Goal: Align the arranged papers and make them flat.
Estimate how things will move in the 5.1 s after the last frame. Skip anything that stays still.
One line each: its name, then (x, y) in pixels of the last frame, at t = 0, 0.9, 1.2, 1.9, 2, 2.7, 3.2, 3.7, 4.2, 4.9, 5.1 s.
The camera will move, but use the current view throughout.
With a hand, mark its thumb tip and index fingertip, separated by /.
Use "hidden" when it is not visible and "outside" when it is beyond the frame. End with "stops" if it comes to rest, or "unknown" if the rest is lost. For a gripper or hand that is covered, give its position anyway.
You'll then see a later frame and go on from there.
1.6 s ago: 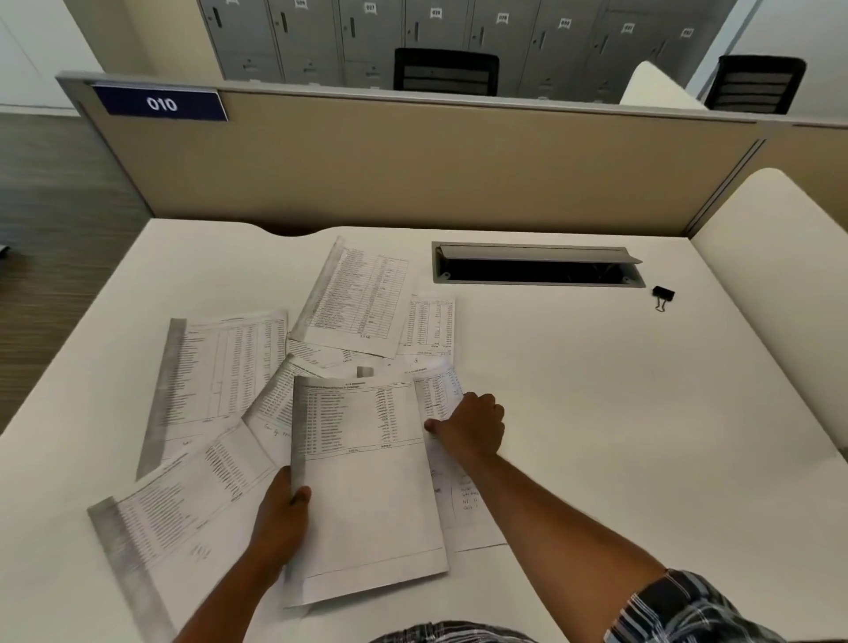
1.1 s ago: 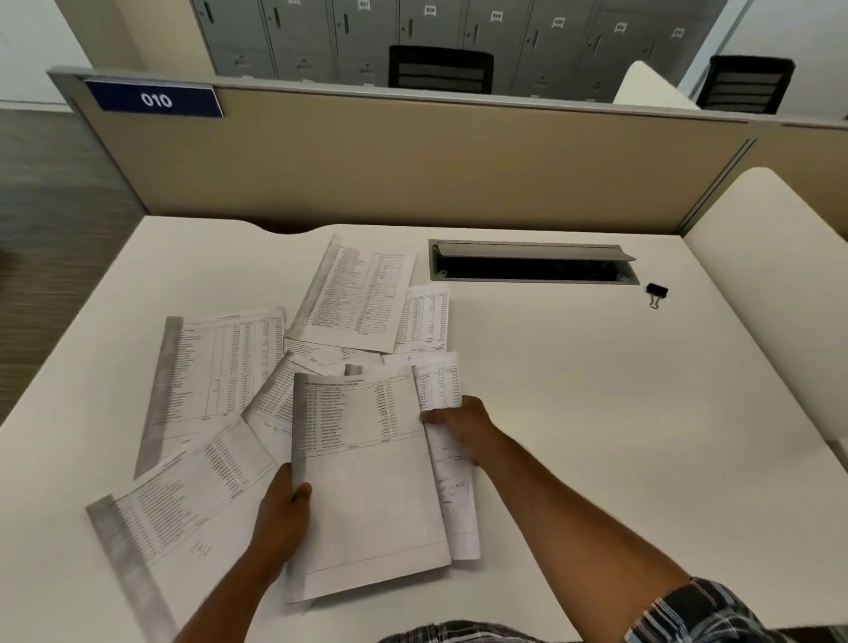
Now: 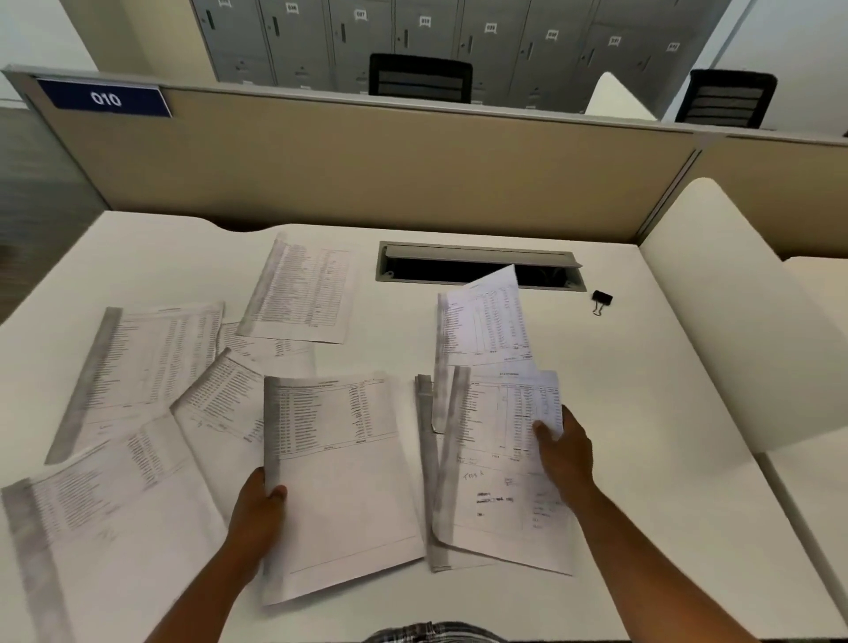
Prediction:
stack of printed papers: (339, 485) (369, 510) (354, 493) (360, 468) (356, 471) (344, 471) (351, 447) (366, 450) (382, 443) (399, 429) (414, 380)
bunch of printed sheets with dark handwriting: (501, 451) (522, 448) (516, 432) (439, 434) (437, 437) (452, 425) (414, 474) (495, 418) (482, 434) hidden hidden
left hand: (276, 491)/(276, 471) (305, 524)/(293, 507) (290, 504)/(283, 479) (350, 455)/(353, 453) (362, 458)/(354, 453) (296, 476)/(296, 456) (335, 448)/(324, 442) (306, 471)/(303, 448) (315, 466)/(312, 438) (344, 426)/(329, 411) (344, 396)/(345, 378)
right hand: (538, 423)/(543, 412) (559, 409)/(566, 406) (554, 400)/(561, 386) (475, 398)/(479, 384) (470, 403)/(471, 388) (496, 394)/(496, 384) (453, 424)/(453, 410) (542, 378)/(540, 382) (492, 395)/(486, 385) (437, 420)/(441, 387) (465, 384)/(467, 359)

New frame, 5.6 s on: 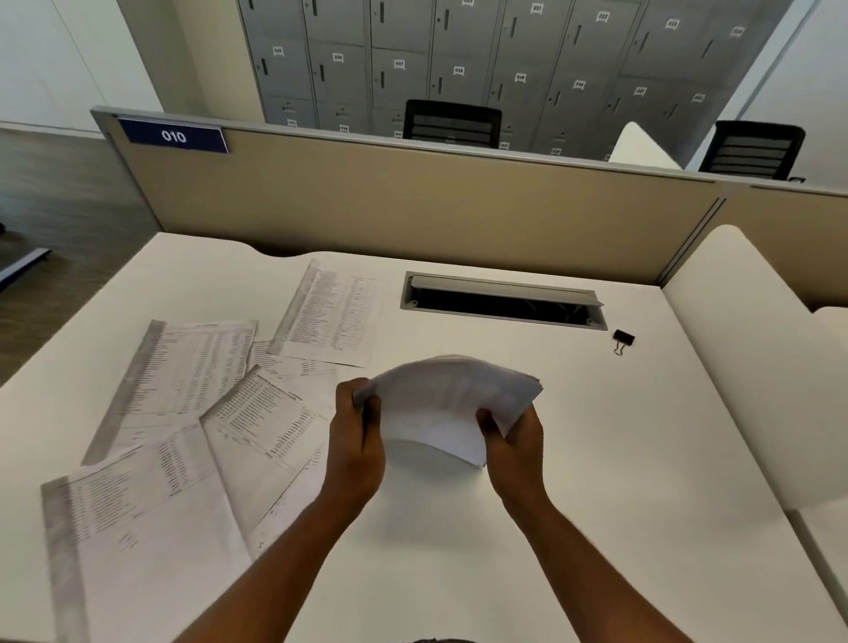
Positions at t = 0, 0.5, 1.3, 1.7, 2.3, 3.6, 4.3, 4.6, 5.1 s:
stack of printed papers: (441, 408) (436, 429) (425, 417) (426, 418) (433, 419) (415, 439) (424, 398) (414, 424) (419, 434)
left hand: (376, 399)/(377, 385) (373, 415)/(363, 393) (365, 411)/(360, 389) (360, 407)/(364, 400) (372, 412)/(368, 396) (339, 449)/(342, 428) (347, 433)/(338, 416) (335, 440)/(332, 429) (337, 435)/(342, 408)
right hand: (481, 410)/(492, 384) (485, 439)/(503, 396) (467, 426)/(471, 413) (466, 422)/(466, 414) (463, 427)/(481, 399) (508, 418)/(498, 402) (484, 414)/(497, 397) (484, 426)/(482, 419) (515, 424)/(497, 379)

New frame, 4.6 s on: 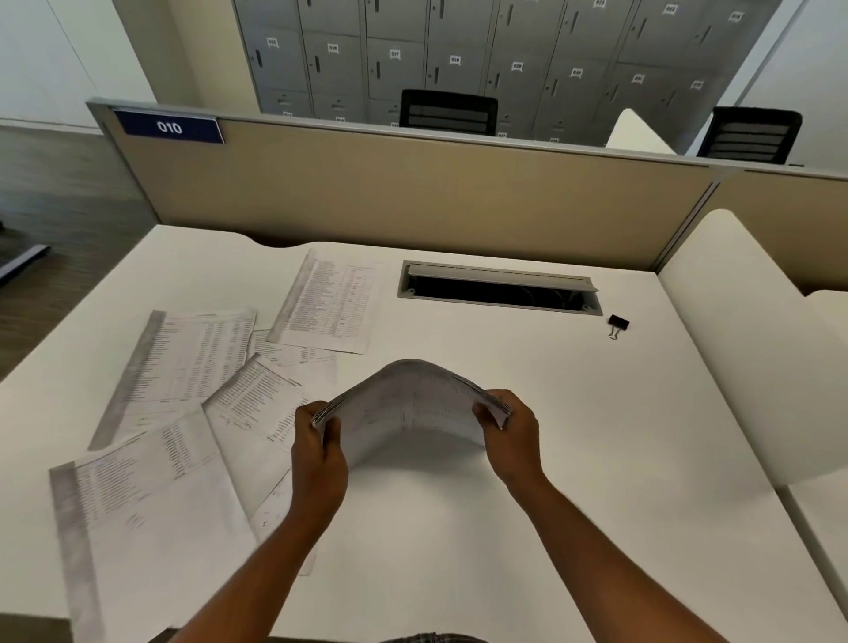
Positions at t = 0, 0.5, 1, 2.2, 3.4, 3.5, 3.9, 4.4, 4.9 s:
stack of printed papers: (411, 404) (415, 413) (414, 411) (413, 407) (408, 398) (414, 400) (433, 409) (434, 406) (435, 402)
left hand: (333, 420)/(331, 409) (335, 415)/(340, 389) (334, 411)/(332, 396) (348, 425)/(337, 401) (354, 436)/(348, 444) (364, 446)/(360, 447) (365, 398)/(329, 372) (369, 389)/(366, 373) (380, 399)/(376, 378)
right hand: (479, 406)/(477, 399) (509, 403)/(490, 358) (508, 411)/(488, 361) (477, 431)/(482, 417) (460, 428)/(461, 418) (456, 424)/(464, 405) (478, 411)/(481, 393) (476, 392)/(495, 372) (470, 413)/(477, 400)

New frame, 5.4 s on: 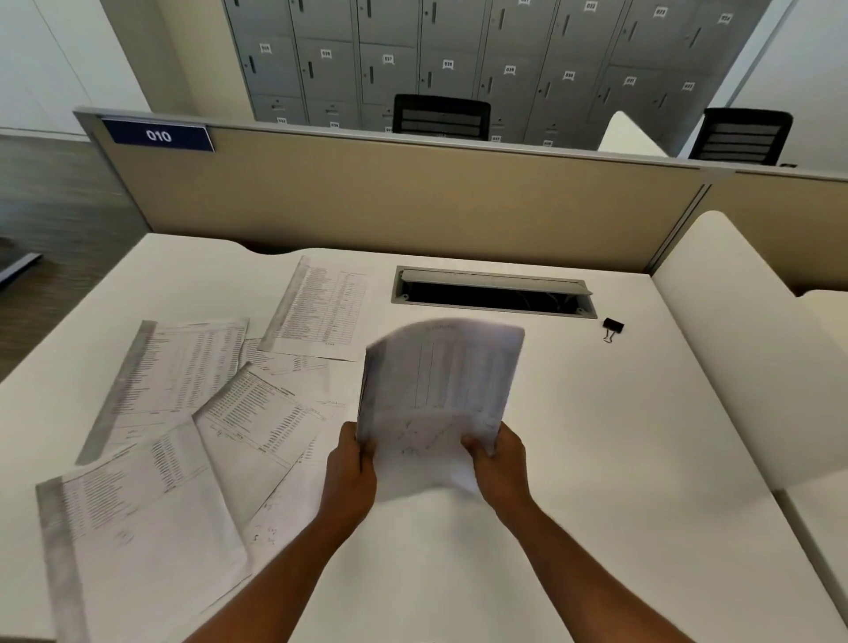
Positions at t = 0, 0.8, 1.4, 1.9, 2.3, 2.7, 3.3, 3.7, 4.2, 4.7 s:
stack of printed papers: (432, 404) (437, 444) (424, 457) (418, 448) (416, 446) (414, 447) (413, 445) (413, 447) (412, 450) (445, 443)
bunch of half-blank printed sheets: (142, 533) (142, 533) (142, 533) (142, 537) (183, 518) (211, 500) (243, 512) (249, 508) (245, 511) (268, 500)
printed table sheet with grey margin: (167, 384) (167, 384) (167, 384) (167, 384) (167, 384) (167, 384) (185, 400) (194, 414) stops
left hand: (367, 442)/(368, 439) (375, 480)/(384, 472) (364, 482)/(364, 485) (187, 482)/(148, 476) (212, 475)/(182, 442) (223, 457)/(193, 417) (232, 438)/(220, 444) (251, 479)/(228, 447) (254, 468)/(233, 454) (253, 452)/(243, 459)
right hand: (465, 440)/(468, 420) (478, 464)/(477, 441) (467, 479)/(463, 467) (454, 484)/(459, 469) (447, 483)/(453, 468) (445, 483)/(451, 469) (444, 484)/(449, 467) (446, 487)/(449, 471) (446, 484)/(448, 468) (481, 481)/(485, 461)

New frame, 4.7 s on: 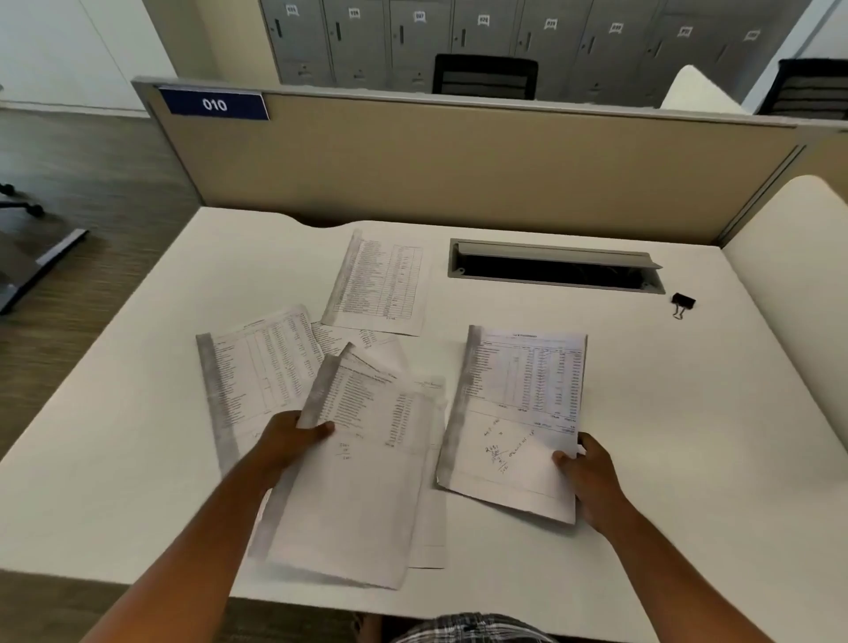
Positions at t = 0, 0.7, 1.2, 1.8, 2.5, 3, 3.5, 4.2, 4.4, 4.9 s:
stack of printed papers: (515, 419) (527, 430) (530, 429) (463, 444) (489, 349) (486, 376) (487, 386) (495, 381) stops
bunch of half-blank printed sheets: (352, 471) (403, 465) (376, 424) (458, 428) hidden hidden hidden hidden hidden hidden
left hand: (334, 425)/(323, 431) (350, 458)/(361, 446) (316, 433)/(317, 410) (399, 440)/(396, 413) (418, 367)/(418, 335) (417, 363)/(405, 343) (430, 376)/(429, 364) (442, 374)/(440, 355) (442, 370)/(430, 348) (433, 375)/(428, 352)
right hand: (555, 458)/(558, 438) (573, 458)/(571, 437) (576, 455)/(571, 435) (524, 471)/(507, 440) (531, 394)/(543, 357) (522, 395)/(541, 351) (521, 390)/(541, 357) (523, 384)/(542, 361) (531, 384)/(562, 356) (526, 385)/(549, 363)

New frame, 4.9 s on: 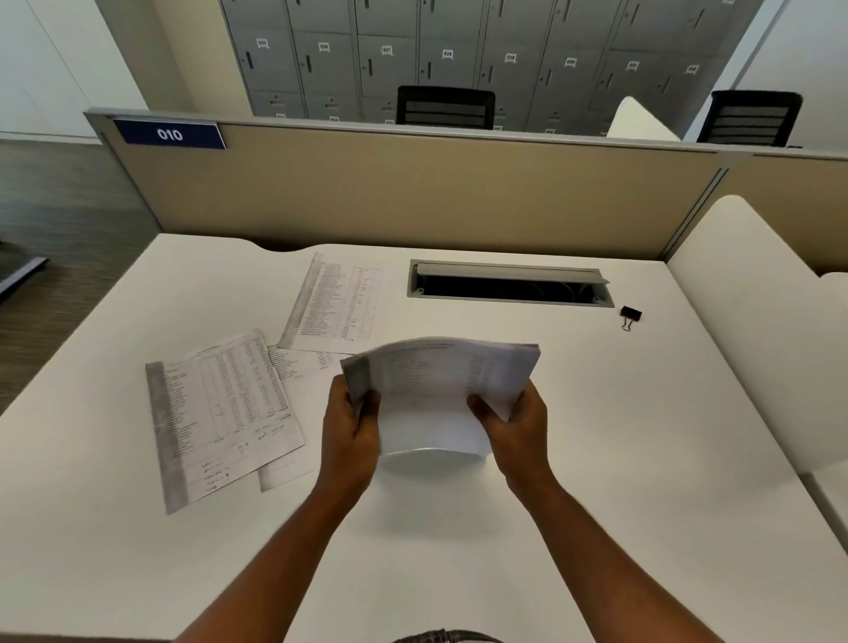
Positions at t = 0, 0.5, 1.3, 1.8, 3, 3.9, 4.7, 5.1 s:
stack of printed papers: (437, 395) (447, 402) (447, 399) (452, 403) (444, 386) (419, 411) (432, 412) (434, 407)
left hand: (374, 393)/(369, 370) (387, 396)/(386, 375) (393, 397)/(383, 371) (388, 402)/(389, 385) (382, 437)/(385, 434) (344, 421)/(318, 391) (361, 416)/(349, 395) (366, 423)/(348, 401)
right hand: (467, 399)/(489, 377) (457, 413)/(480, 385) (462, 410)/(482, 386) (460, 405)/(484, 378) (480, 405)/(493, 378) (482, 411)/(499, 387) (487, 411)/(500, 389) (494, 408)/(508, 385)

